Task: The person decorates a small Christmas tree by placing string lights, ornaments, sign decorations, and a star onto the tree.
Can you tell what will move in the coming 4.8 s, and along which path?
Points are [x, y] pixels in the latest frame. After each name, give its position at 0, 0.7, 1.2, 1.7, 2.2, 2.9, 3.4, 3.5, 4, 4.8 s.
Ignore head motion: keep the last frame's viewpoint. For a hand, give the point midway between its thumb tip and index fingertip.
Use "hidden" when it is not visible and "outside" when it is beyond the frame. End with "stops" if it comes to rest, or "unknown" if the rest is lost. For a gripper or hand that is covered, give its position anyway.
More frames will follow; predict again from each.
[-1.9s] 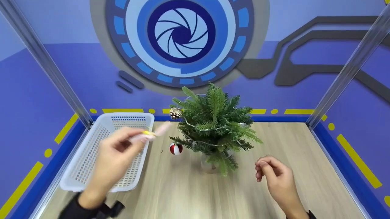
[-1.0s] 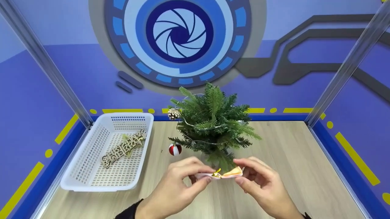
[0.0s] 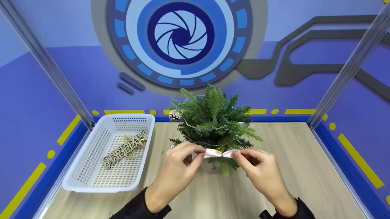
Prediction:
left hand: [206, 155] [207, 161] [206, 157] [207, 154] [206, 153] [207, 155] [207, 156] [206, 157] [170, 146] [126, 139]
right hand: [236, 157] [236, 163] [235, 158] [235, 157] [233, 157] [239, 159] [236, 157] [238, 157] [258, 163] [250, 167]

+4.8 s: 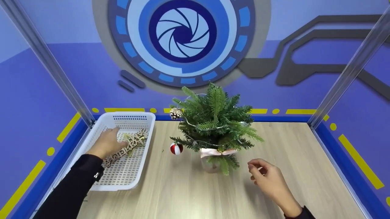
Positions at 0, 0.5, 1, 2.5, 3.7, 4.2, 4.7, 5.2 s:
wooden Merry Christmas sign: [126, 148] [128, 145] [125, 139] [180, 173] [218, 193] [222, 198] [222, 185] [224, 178]
left hand: [127, 137] [128, 151] [124, 146] [162, 171] [201, 185] [207, 172] [203, 165] [202, 154]
right hand: [250, 167] [252, 172] [251, 174] [243, 186] [249, 188] [247, 186] [250, 172] [253, 158]

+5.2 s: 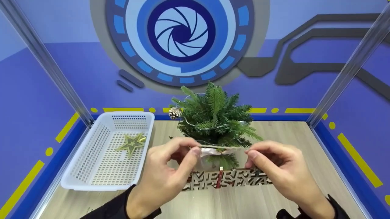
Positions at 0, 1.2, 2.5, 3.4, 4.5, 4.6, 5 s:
wooden Merry Christmas sign: [224, 178] [225, 141] [220, 144] [222, 149] [224, 157] stops
left hand: [202, 153] [196, 100] [197, 109] [199, 115] [202, 125] [201, 126] [202, 130]
right hand: [252, 157] [246, 108] [235, 116] [236, 123] [236, 132] [236, 133] [235, 138]

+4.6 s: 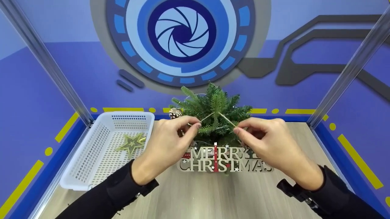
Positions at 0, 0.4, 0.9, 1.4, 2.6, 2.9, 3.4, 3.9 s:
left hand: [202, 127] [203, 131] [202, 139] [203, 142] [199, 140] [198, 141] [201, 143] [202, 144]
right hand: [237, 134] [236, 139] [237, 146] [239, 146] [251, 145] [253, 147] [255, 145] [257, 145]

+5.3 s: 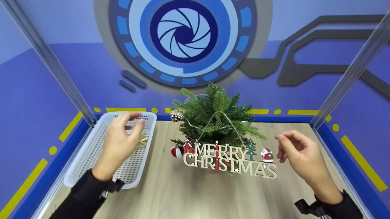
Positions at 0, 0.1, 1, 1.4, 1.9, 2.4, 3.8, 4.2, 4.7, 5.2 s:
gold star tree topper: [142, 141] [142, 141] [138, 142] [133, 140] [121, 123] [128, 112] [227, 170] [234, 168] [256, 158] [293, 102]
left hand: [146, 120] [141, 121] [140, 147] [134, 143] [125, 128] [130, 116] [227, 180] [233, 181] [209, 147] [187, 102]
right hand: [278, 140] [274, 140] [267, 162] [264, 165] [267, 166] [283, 151] [249, 185] [243, 191] [263, 181] [290, 123]

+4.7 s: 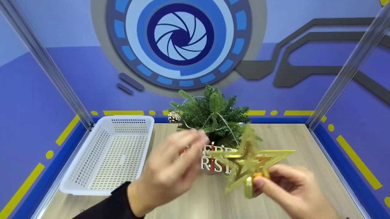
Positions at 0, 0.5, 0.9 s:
gold star tree topper: [251, 159] [286, 104] [273, 74]
left hand: [206, 149] [184, 105] [186, 89]
right hand: [260, 182] [284, 124] [270, 94]

